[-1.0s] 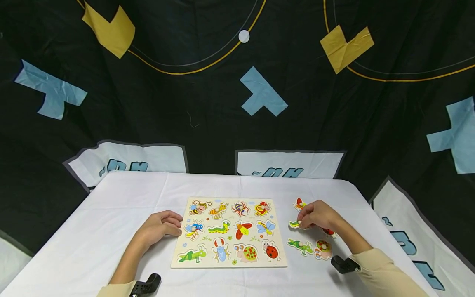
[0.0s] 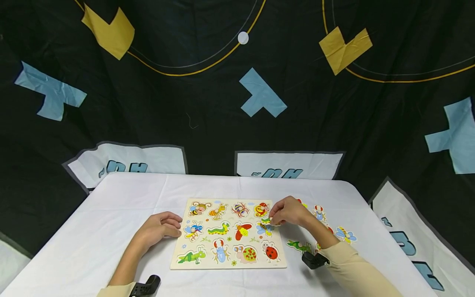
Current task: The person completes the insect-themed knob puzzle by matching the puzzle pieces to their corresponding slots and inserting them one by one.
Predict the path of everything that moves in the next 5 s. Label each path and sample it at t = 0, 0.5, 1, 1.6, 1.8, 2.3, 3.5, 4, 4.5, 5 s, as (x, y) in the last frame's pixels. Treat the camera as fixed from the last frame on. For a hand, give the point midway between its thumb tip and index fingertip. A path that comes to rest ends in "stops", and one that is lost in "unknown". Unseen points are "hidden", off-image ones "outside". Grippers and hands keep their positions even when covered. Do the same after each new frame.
green caterpillar puzzle piece: (270, 221) (256, 222) (243, 225) (228, 227) (224, 228) (216, 231) stops
right hand: (265, 219) (252, 220) (239, 223) (223, 225) (220, 226) (212, 228) (212, 229) (213, 228) (221, 222) (239, 214)

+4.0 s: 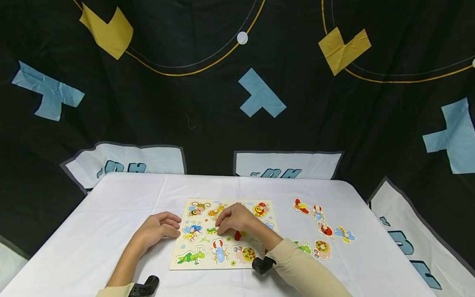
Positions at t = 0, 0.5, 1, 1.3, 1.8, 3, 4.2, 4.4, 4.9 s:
right hand: (212, 228) (220, 222) (238, 215) (248, 213) (264, 208) (289, 199) (292, 204) stops

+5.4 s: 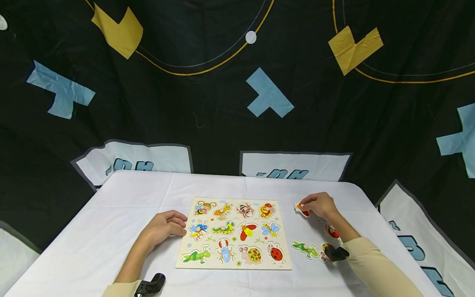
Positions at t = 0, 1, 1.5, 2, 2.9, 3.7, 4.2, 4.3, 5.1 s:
red-winged firefly puzzle piece: (302, 210) (287, 214) (278, 219) (269, 221) (251, 228) (247, 231) stops
right hand: (295, 205) (282, 210) (272, 215) (263, 217) (246, 225) (241, 227) (240, 228) (240, 228) (245, 226)

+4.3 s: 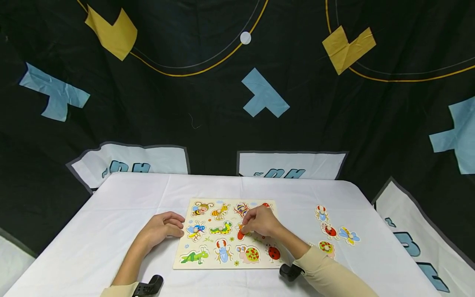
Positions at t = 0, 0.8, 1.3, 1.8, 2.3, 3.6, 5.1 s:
right hand: (237, 228) (242, 225) (255, 221) (269, 219) (282, 216) (322, 218) (340, 234)

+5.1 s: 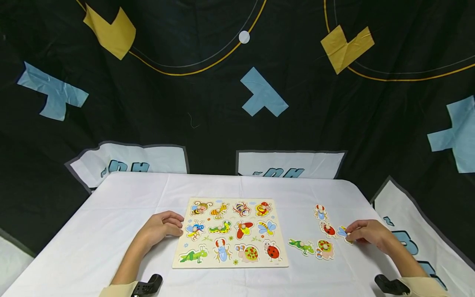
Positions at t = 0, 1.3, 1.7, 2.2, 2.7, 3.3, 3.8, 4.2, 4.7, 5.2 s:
blue and yellow dragonfly puzzle piece: (347, 233) (342, 229) (338, 226) (326, 221) (314, 220) (301, 220) (291, 222) (282, 224) (274, 226) (268, 228)
right hand: (339, 233) (336, 228) (331, 224) (320, 222) (308, 220) (295, 219) (285, 220) (278, 223) (270, 225) (264, 226)

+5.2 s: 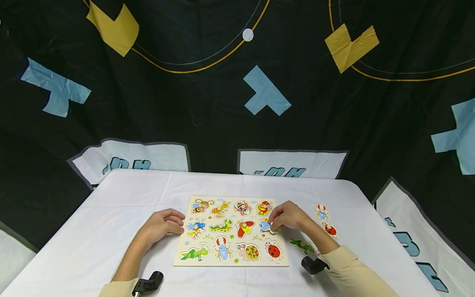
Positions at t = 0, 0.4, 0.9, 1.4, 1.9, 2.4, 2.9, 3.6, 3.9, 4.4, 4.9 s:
right hand: (265, 225) (263, 225) (262, 226) (261, 226) (261, 226) (266, 225) (277, 228) (291, 236) (294, 240) stops

